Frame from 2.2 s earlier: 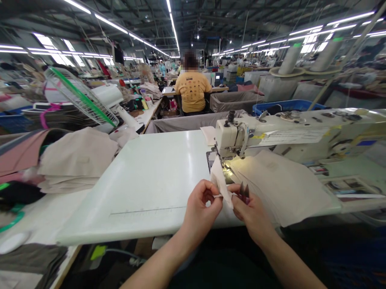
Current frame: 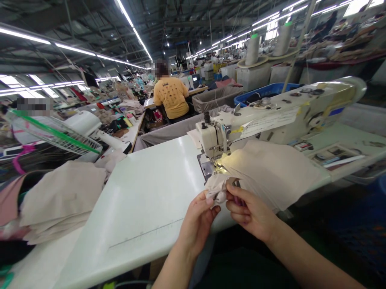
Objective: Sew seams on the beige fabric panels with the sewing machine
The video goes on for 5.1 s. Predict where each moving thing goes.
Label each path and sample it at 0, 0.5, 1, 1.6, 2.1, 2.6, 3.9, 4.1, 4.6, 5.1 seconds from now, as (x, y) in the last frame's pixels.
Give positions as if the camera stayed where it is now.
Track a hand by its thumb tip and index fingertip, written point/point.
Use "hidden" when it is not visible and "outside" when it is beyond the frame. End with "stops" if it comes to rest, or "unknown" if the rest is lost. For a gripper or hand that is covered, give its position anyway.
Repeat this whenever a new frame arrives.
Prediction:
small sewn beige fabric piece: (217, 189) (220, 202) (215, 210) (215, 198) (173, 190) (178, 128) hidden hidden hidden hidden
metal thread snips: (236, 189) (235, 191) (243, 182) (249, 177) (242, 186) (261, 185) (274, 184) (277, 182) (282, 181) (280, 181)
left hand: (214, 197)/(219, 193) (210, 192)/(206, 188) (205, 188)/(205, 190) (211, 209)/(206, 209) (163, 187)/(154, 184) (184, 139)/(176, 130) (246, 193)/(253, 187) (246, 194)/(252, 187) (251, 189)/(258, 178) (253, 190)/(263, 183)
right hand: (228, 186)/(232, 194) (222, 194)/(228, 198) (226, 183)/(225, 188) (232, 175)/(229, 182) (227, 186)/(223, 184) (248, 176)/(242, 181) (265, 184)/(271, 186) (266, 181)/(270, 187) (270, 179)/(273, 187) (270, 182)/(271, 187)

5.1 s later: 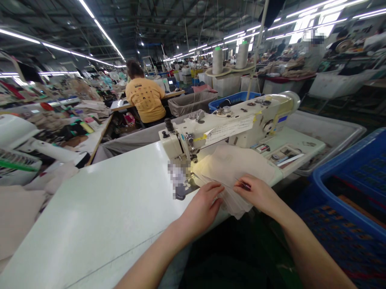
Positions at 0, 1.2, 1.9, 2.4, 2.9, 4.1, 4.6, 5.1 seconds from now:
beige fabric panel: (234, 172) (189, 221) (158, 211) (156, 208) (152, 208) (155, 202) (158, 197) (157, 198)
metal thread snips: (244, 185) (234, 181) (214, 186) (207, 199) stops
left hand: (220, 199)/(229, 190) (161, 249)/(180, 228) (146, 219)/(152, 228) (148, 218)/(152, 228) (148, 225)/(155, 214) (149, 218)/(158, 213) (149, 214)/(156, 214) (149, 214)/(155, 215)
right hand: (236, 187)/(238, 192) (228, 179)/(226, 179) (200, 189)/(208, 184) (195, 203)/(197, 203) (193, 203)/(195, 202) (195, 203)/(198, 200) (198, 199)/(198, 203) (198, 199)/(198, 203)

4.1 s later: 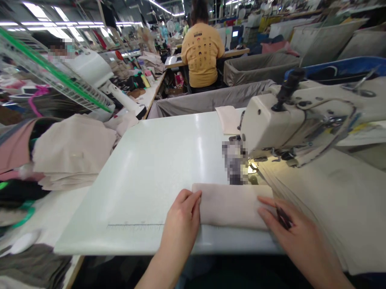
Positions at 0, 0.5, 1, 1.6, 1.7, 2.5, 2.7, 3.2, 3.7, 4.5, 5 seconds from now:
beige fabric panel: (232, 206) (229, 204) (227, 204) (225, 204) (226, 204) (235, 175) (236, 172) (236, 170) (233, 164) (233, 146) (230, 133)
metal thread snips: (283, 218) (280, 214) (278, 213) (276, 211) (275, 210) (253, 205) (253, 205) (253, 202) (253, 199) (251, 189) (252, 190)
left hand: (198, 198)/(205, 194) (199, 195)/(203, 194) (199, 195)/(202, 195) (198, 196)/(200, 194) (198, 197)/(200, 193) (236, 166)/(232, 153) (239, 161)/(239, 151) (239, 159)/(241, 150) (238, 155)/(242, 148) (243, 183)/(245, 184) (240, 172)/(245, 169)
right hand: (260, 209)/(257, 203) (263, 205)/(259, 208) (263, 205)/(258, 207) (262, 203)/(256, 204) (261, 203)/(255, 204) (246, 205)/(248, 202) (248, 203)/(247, 197) (249, 199)/(248, 196) (248, 196)/(249, 194) (253, 188)/(245, 179) (251, 193)/(245, 181)

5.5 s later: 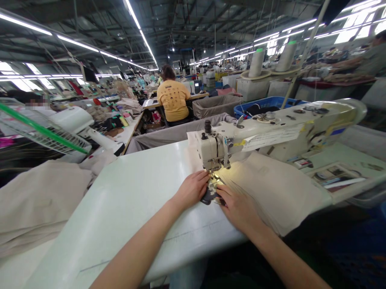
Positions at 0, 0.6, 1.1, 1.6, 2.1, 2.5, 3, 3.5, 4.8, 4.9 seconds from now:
beige fabric panel: (195, 156) (189, 162) (190, 204) (190, 201) (189, 200) (188, 199) (187, 187) (184, 181) (183, 187) (183, 193)
left hand: (206, 184)/(213, 178) (206, 184)/(210, 175) (211, 196)/(215, 189) (210, 192)/(215, 185) (211, 192)/(215, 184) (214, 206)/(222, 199) (207, 194)/(215, 189) (205, 183)/(212, 178) (204, 192)/(213, 185) (204, 201)/(214, 192)

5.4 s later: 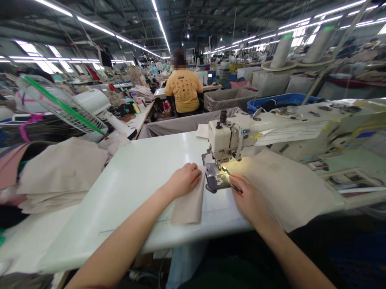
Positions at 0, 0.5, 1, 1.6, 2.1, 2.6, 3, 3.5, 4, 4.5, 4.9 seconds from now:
beige fabric panel: (189, 201) (202, 189) (202, 188) (201, 189) (201, 189) (191, 187) (194, 180) (194, 180) (195, 179) (197, 174) (194, 164)
metal thread snips: (236, 188) (236, 196) (229, 185) (227, 188) (227, 190) (230, 199) (229, 193) (229, 192) (230, 193) (228, 188) (223, 180)
left hand: (198, 176)/(201, 176) (182, 179)/(180, 179) (183, 180)/(180, 179) (192, 183)/(179, 181) (192, 183)/(179, 181) (221, 188)/(223, 179) (221, 182)/(223, 174) (221, 181)/(223, 172) (220, 186)/(224, 178) (222, 188)/(224, 187) (218, 175)/(219, 177)
right hand: (234, 185)/(227, 178) (231, 193)/(222, 194) (222, 186)/(221, 176) (223, 193)/(219, 172) (224, 193)/(221, 180) (228, 199)/(223, 195) (228, 192)/(222, 189) (228, 191)/(223, 188) (229, 191)/(223, 188) (230, 188)/(222, 184) (225, 179)/(219, 175)

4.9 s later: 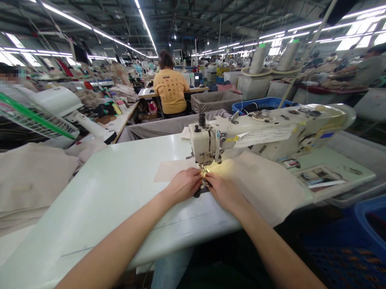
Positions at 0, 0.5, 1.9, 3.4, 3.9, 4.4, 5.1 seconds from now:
beige fabric panel: (177, 170) (175, 167) (205, 205) (201, 187) (182, 151) hidden hidden
metal thread snips: (207, 185) (208, 191) (212, 199) (222, 194) (243, 191) (253, 195) (256, 196)
left hand: (202, 180)/(203, 182) (199, 178)/(205, 175) (205, 199)/(206, 191) (200, 199)/(202, 184) (183, 185)/(188, 174) (206, 201)/(212, 197) (212, 206)/(216, 201)
right hand: (208, 184)/(203, 180) (209, 192)/(202, 185) (214, 200)/(207, 195) (220, 194)/(217, 196) (238, 189)/(237, 186) (244, 193)/(241, 193) (248, 193)/(248, 197)

